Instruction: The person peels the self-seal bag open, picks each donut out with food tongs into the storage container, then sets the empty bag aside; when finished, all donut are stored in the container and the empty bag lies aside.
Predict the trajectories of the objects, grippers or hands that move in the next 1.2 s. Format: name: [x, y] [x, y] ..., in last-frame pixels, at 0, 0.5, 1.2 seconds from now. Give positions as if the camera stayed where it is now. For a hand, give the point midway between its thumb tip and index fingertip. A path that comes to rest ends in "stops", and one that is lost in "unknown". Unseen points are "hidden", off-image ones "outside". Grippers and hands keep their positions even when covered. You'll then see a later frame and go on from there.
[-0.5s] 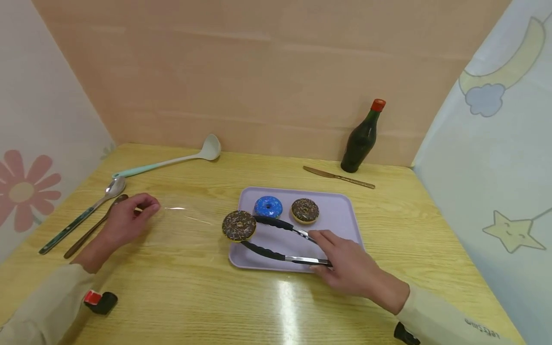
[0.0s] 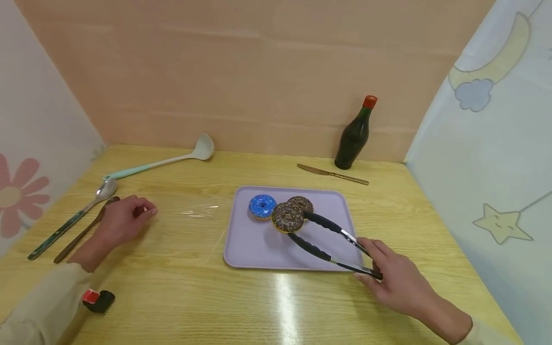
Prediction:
black and silver food tongs: [336, 245] [371, 245] [373, 238]
chocolate sprinkled donut: [287, 218] [327, 212] [332, 211]
right hand: [360, 261] [398, 263] [400, 255]

